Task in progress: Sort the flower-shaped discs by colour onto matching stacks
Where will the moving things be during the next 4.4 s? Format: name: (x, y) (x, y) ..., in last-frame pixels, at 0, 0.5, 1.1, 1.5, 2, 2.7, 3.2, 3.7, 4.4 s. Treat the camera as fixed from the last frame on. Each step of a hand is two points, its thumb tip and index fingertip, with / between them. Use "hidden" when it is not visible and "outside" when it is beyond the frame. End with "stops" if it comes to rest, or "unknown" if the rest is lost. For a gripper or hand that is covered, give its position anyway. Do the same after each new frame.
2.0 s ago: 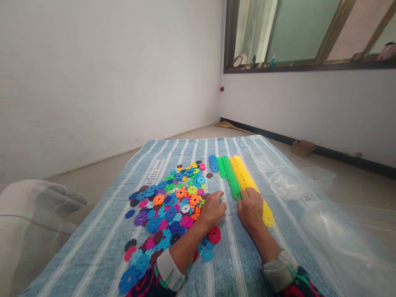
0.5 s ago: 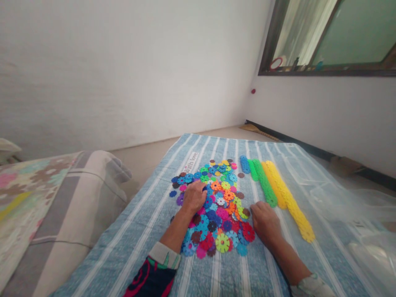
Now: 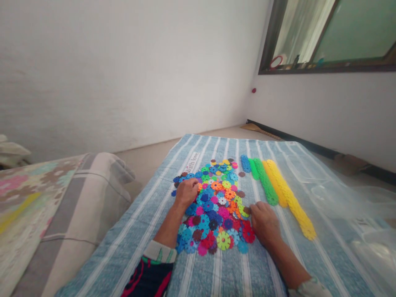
small green flower disc: hidden hidden hidden (197, 186) (213, 189) (245, 207) (278, 199) (273, 199) hidden
left hand: (197, 185)/(200, 186) (199, 188)/(202, 186) (198, 190)/(201, 185) (198, 190)/(199, 185) (220, 191)/(219, 194) (243, 208)/(247, 210) (241, 202)/(243, 204) (240, 202)/(242, 205) (221, 182)/(224, 184)
right hand: (253, 210)/(252, 215) (253, 209)/(253, 215) (252, 208)/(253, 215) (253, 207)/(253, 213) (251, 206)/(249, 207) (250, 209)/(245, 212) (282, 199)/(276, 199) (280, 197)/(277, 199) (269, 201)/(265, 204)

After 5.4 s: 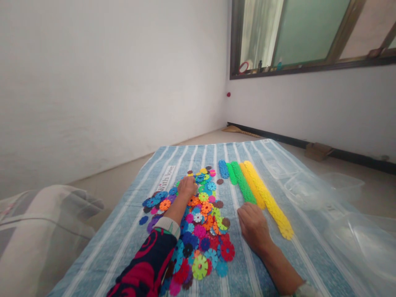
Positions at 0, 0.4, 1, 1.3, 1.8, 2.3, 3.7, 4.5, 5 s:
small yellow flower disc: hidden (201, 179) (242, 204) (266, 203) (264, 205) (262, 206) hidden hidden hidden
small yellow flower disc: hidden hidden (205, 170) (205, 170) (205, 170) hidden (252, 203) (263, 206) (261, 207)
left hand: (194, 186)/(196, 185) (200, 185)/(203, 186) (240, 206)/(242, 198) (237, 202)/(240, 200) (215, 189)/(219, 189) (193, 175)/(197, 173) (243, 206)/(246, 208) (211, 182)/(213, 186) (212, 174)/(214, 174)
right hand: (241, 213)/(239, 220) (240, 211)/(238, 215) (248, 205)/(243, 208) (268, 199)/(266, 206) (269, 204)/(266, 209) (267, 203)/(263, 204) (258, 202)/(256, 209) (268, 203)/(265, 207) (266, 201)/(263, 207)

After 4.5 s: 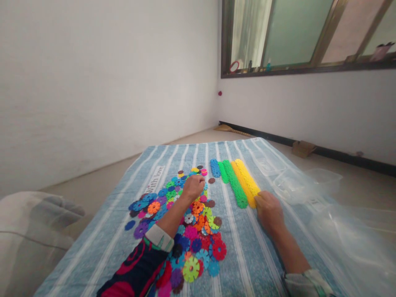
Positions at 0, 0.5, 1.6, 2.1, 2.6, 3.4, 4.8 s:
small yellow flower disc: hidden hidden hidden (215, 182) (248, 202) (254, 204) hidden
left hand: (202, 183)/(205, 186) (203, 174)/(206, 174) unknown
right hand: (258, 201)/(256, 205) (256, 199)/(254, 205) (253, 198)/(252, 205) (249, 198)/(246, 199) (255, 199)/(250, 202) (258, 200)/(256, 204) (249, 200)/(249, 205)

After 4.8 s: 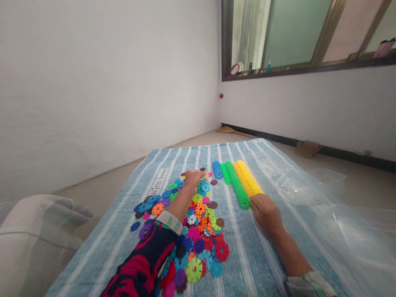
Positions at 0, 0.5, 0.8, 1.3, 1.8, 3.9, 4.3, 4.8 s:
small yellow flower disc: hidden (247, 204) (249, 204) (258, 205) (258, 209) stops
right hand: (252, 201)/(251, 206) (249, 201)/(248, 202) (253, 200)/(250, 204) (260, 201)/(260, 208) (228, 220)/(222, 222) (204, 287)/(200, 294) (202, 285)/(199, 291) (219, 254)/(214, 253)

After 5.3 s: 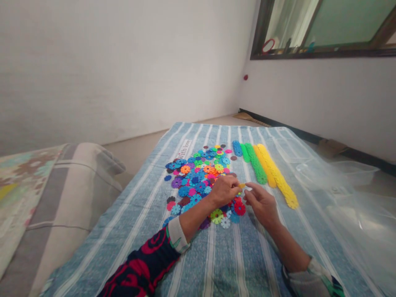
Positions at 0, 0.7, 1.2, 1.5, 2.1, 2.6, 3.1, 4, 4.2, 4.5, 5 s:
small yellow flower disc: (241, 186) (273, 180) stops
small yellow flower disc: hidden (218, 145) (218, 145) (218, 145) (218, 145) (218, 145) (218, 145) (225, 153) (227, 154) (229, 157) (240, 186)
small yellow flower disc: hidden hidden hidden hidden hidden hidden hidden hidden hidden (227, 158) (231, 184)
left hand: (241, 188)/(238, 193) (241, 188)/(240, 195) (239, 190)/(239, 196) (238, 190)/(239, 195) (237, 194)/(237, 198) (235, 188)/(235, 193) (213, 148)/(214, 150) (217, 146)/(214, 144) (216, 145)/(217, 143) (229, 159)/(228, 156) (237, 187)/(235, 184)
right hand: (246, 191)/(245, 186) (277, 180)/(274, 184) (277, 181)/(274, 184) (274, 182)/(270, 180) (268, 183)/(266, 184) (266, 183)/(262, 183) (251, 187)/(249, 193) (249, 186)/(247, 191) (250, 186)/(247, 191) (252, 182)/(248, 186) (242, 189)/(236, 190)

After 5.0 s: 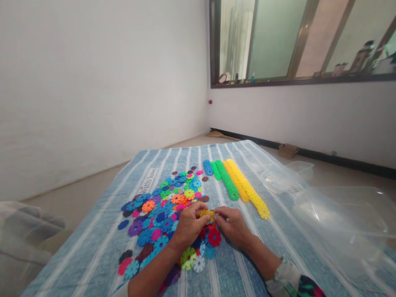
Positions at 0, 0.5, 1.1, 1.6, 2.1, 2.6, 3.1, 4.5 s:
small yellow flower disc: (210, 215) (247, 197) (248, 199) (247, 199) (245, 200) hidden hidden hidden
small yellow flower disc: (204, 214) (204, 213) hidden hidden (214, 218) (249, 197) (249, 200) (246, 203)
left hand: (210, 217)/(208, 214) (209, 212)/(209, 214) (208, 213)/(211, 215) (212, 217)/(217, 217) (213, 222)/(218, 220) (214, 223)/(217, 228) (214, 224)/(217, 230) (202, 218)/(199, 218)
right hand: (216, 217)/(211, 220) (247, 195)/(245, 199) (250, 197)/(248, 200) (228, 209)/(227, 209) (218, 220)/(215, 221) (251, 196)/(250, 201) (252, 198)/(252, 204) (234, 215)/(231, 217)

